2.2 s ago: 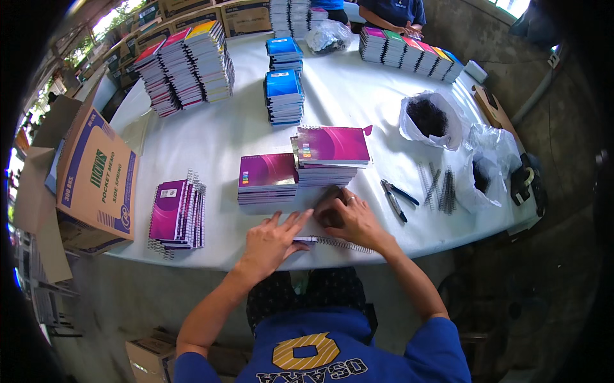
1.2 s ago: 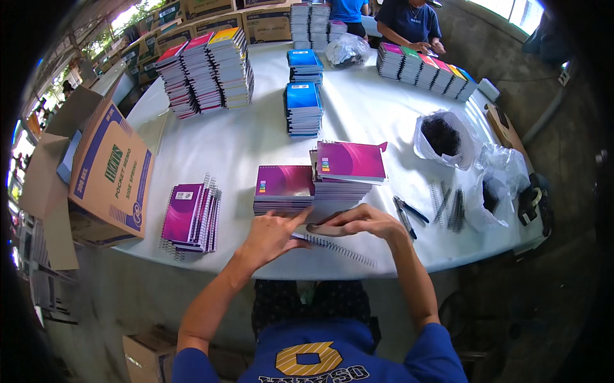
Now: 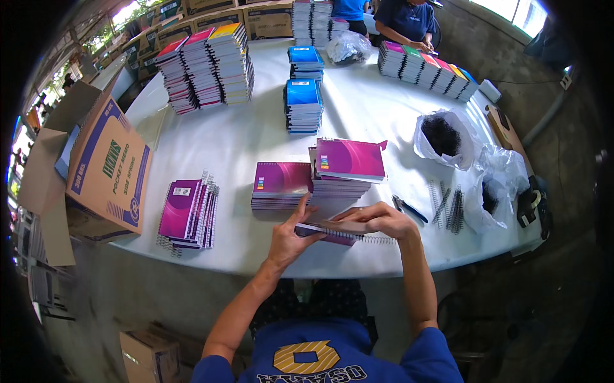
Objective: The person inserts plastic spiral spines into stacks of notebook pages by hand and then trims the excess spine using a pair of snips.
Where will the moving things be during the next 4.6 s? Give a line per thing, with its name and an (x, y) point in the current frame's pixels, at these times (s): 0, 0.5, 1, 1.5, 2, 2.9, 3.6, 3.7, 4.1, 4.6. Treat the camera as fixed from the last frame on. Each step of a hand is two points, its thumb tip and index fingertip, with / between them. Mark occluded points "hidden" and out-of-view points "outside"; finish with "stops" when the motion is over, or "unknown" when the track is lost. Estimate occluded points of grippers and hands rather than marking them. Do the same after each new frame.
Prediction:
brown rubbing pad: (343, 227) (329, 235) (331, 226) (351, 215) stops
dark-handled snips: (406, 209) (406, 209) (406, 209) (406, 209) (396, 215) (329, 265) (414, 214) (414, 214) (415, 217) (413, 220)
purple notebook: (326, 235) (324, 244) (333, 240) (322, 238) (301, 230) (290, 228) (179, 206) stops
purple notebook: (283, 178) (283, 178) (283, 178) (283, 178) (283, 178) (283, 178) (283, 178) (283, 178) (274, 174) (268, 174)
black plastic spiral spine: (355, 237) (350, 249) (345, 240) (327, 231) (307, 234) (299, 230) (195, 205) stops
left hand: (324, 235)/(306, 191) (316, 246)/(312, 205) (321, 242)/(308, 198) (309, 236)/(312, 215) (308, 251)/(299, 222) (287, 244)/(283, 215) (280, 181)/(242, 158) (283, 172)/(251, 159) (269, 175)/(264, 175) (263, 173)/(238, 151)
right hand: (368, 222)/(347, 217) (351, 237)/(332, 228) (348, 230)/(334, 223) (357, 236)/(350, 213) (391, 227)/(391, 208) (336, 261)/(324, 252) (402, 207)/(403, 198) (401, 206)/(401, 198) (401, 209)/(401, 200) (389, 206)/(391, 192)

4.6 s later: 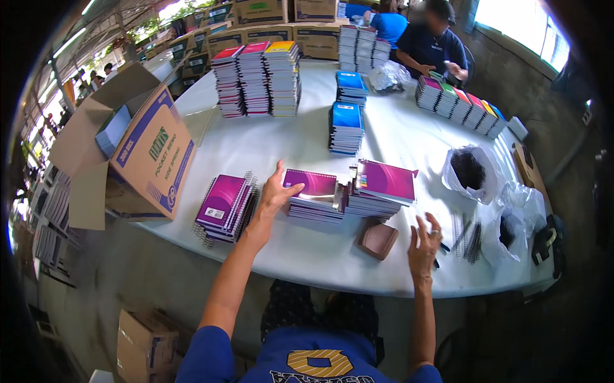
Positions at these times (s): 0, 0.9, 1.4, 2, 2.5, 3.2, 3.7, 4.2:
brown rubbing pad: (378, 239) (378, 239) (378, 239) (378, 239) (378, 239) (378, 239) (378, 239) (369, 255)
purple notebook: (311, 185) (326, 253) (341, 253) (340, 255) (336, 253) (335, 253) (327, 259) (335, 258)
black plastic spiral spine: hidden hidden hidden (458, 220) (378, 260) (384, 256) (370, 269) (379, 275)
left hand: (303, 185)/(282, 161) (314, 260)/(299, 214) (338, 255)/(354, 237) (341, 259)/(349, 235) (346, 260)/(354, 235) (347, 262)/(362, 237) (348, 276)/(360, 251) (336, 268)/(347, 226)
right hand: (414, 231)/(418, 218) (333, 259)/(339, 251) (407, 238)/(411, 229) (454, 211)/(450, 207) (362, 261)/(360, 252) (365, 263)/(367, 253) (369, 257)/(376, 248) (376, 260)/(360, 250)

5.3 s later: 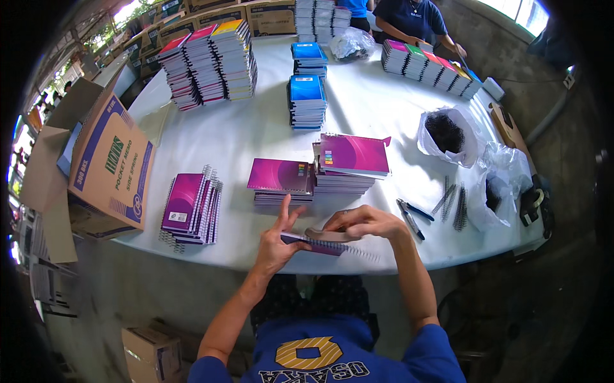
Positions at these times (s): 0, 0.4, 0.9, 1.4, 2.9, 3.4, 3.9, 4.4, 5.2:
brown rubbing pad: (332, 236) (329, 237) (340, 218) (352, 219) stops
purple notebook: (313, 245) (317, 249) (318, 248) (306, 223) (190, 208) (184, 204) (180, 201) stops
purple notebook: (279, 175) (279, 175) (279, 175) (279, 175) (279, 175) (279, 175) (279, 178) (292, 242) (293, 246)
black plastic spiral spine: (341, 248) (334, 248) (324, 241) (309, 225) (182, 200) (205, 201) (196, 200) stops
left hand: (314, 249)/(284, 194) (312, 253)/(284, 198) (305, 249)/(308, 217) (309, 249)/(299, 217) (153, 216)/(157, 175) (176, 199)/(173, 184) (277, 228)/(255, 195) (282, 252)/(290, 227) (318, 248)/(322, 221)
right hand: (346, 235)/(331, 230) (336, 236)/(325, 232) (345, 236)/(341, 219) (406, 224)/(407, 205) (241, 232)/(237, 180) (238, 201)/(230, 185) (288, 200)/(289, 185) (306, 245)/(307, 236) (447, 185)/(454, 187)

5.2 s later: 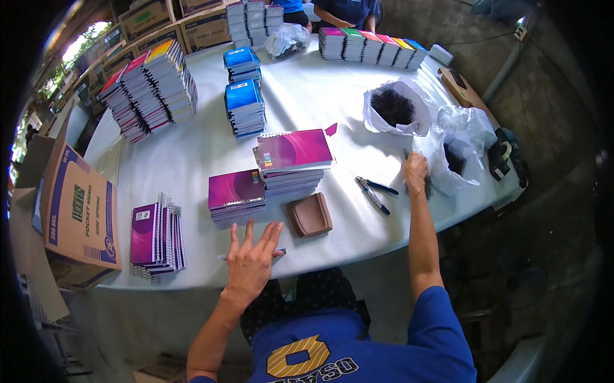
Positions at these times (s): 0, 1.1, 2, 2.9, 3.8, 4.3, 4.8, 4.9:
brown rubbing pad: (309, 214) (309, 214) (304, 212) (276, 239) (252, 238) (258, 232) (251, 232) (251, 236)
purple notebook: (253, 255) (252, 253) (260, 249) (265, 244) (251, 246) (259, 248) (271, 246) (270, 246)
black plastic spiral spine: (410, 172) (300, 235) (307, 240) (297, 239) (274, 243) (280, 248) (275, 238) (274, 243)
left hand: (279, 251)/(275, 224) (281, 249)/(273, 221) (290, 257)/(297, 233) (276, 250)/(269, 204) (249, 251)/(225, 203) (258, 248)/(228, 205) (261, 247)/(231, 207) (262, 248)/(234, 209)
right hand: (401, 157)/(408, 157) (300, 241)/(290, 232) (318, 231)/(304, 220) (297, 233)/(284, 222) (283, 228)/(260, 225) (273, 235)/(262, 227) stops

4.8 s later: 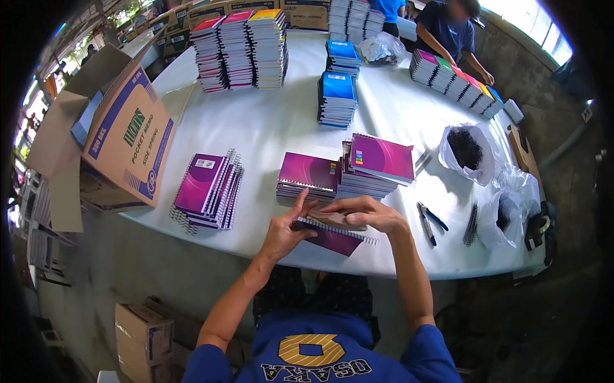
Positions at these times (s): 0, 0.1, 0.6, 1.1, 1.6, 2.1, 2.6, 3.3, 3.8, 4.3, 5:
brown rubbing pad: (336, 219) (332, 222) (373, 218) (378, 220) stops
dark-handled snips: (429, 220) (429, 220) (429, 220) (428, 218) (340, 256) (424, 209) (429, 219) stops
purple notebook: (329, 237) (328, 238) (334, 243) (324, 224) (327, 221) (211, 163) (203, 178) stops
purple notebook: (309, 171) (309, 171) (309, 171) (309, 171) (309, 171) (309, 171) (309, 171) (311, 207) (316, 244) (316, 237) (325, 236)
black plastic spiral spine: (340, 232) (335, 236) (337, 232) (334, 228) (336, 222) (214, 162) (224, 179) stops
left hand: (317, 235)/(305, 187) (318, 236)/(307, 190) (319, 234)/(327, 214) (329, 248)/(327, 217) (325, 243)/(325, 212) (204, 183)/(207, 151) (260, 213)/(252, 162) (298, 207)/(319, 203) (298, 254)/(295, 204) (338, 243)/(340, 207) (340, 245)/(344, 218)
right hand: (343, 226)/(326, 214) (339, 225)/(326, 214) (369, 239)/(371, 210) (417, 232)/(420, 213) (343, 272)/(335, 251) (420, 218)/(421, 204) (390, 207)/(390, 195) (354, 215)/(353, 194) (337, 242)/(339, 235) (337, 240)/(339, 234) (439, 158)/(440, 158)

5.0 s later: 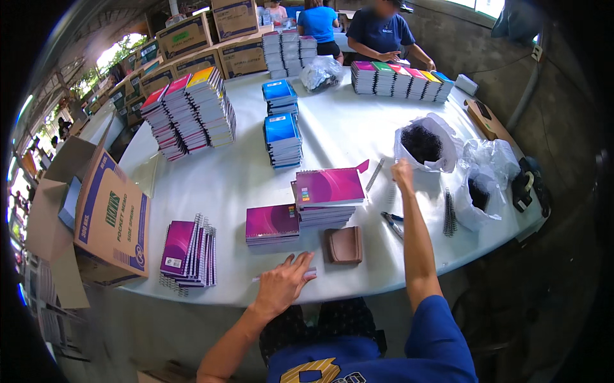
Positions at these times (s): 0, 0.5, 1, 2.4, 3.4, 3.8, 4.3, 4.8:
brown rubbing pad: (343, 244) (343, 244) (343, 244) (314, 281) (295, 269) (292, 271) (291, 269) (333, 244)
purple notebook: (288, 276) (277, 276) (276, 278) (287, 291) (285, 285) (287, 287) (290, 286) (276, 266)
black plastic spiral spine: (396, 177) (343, 262) (330, 262) (330, 287) (316, 282) (307, 285) (296, 282) (280, 267)
left hand: (305, 279)/(300, 255) (303, 276)/(301, 255) (302, 276)/(300, 255) (292, 295)/(291, 257) (282, 287)/(257, 244) (284, 289)/(260, 250) (279, 287)/(262, 254) (279, 287)/(272, 262)
right hand: (381, 163)/(383, 163) (322, 266)/(318, 256) (310, 270)/(306, 260) (332, 280)/(311, 277) (317, 270)/(297, 268) (308, 273)/(294, 271) (303, 275)/(293, 268) (362, 249)/(363, 226)

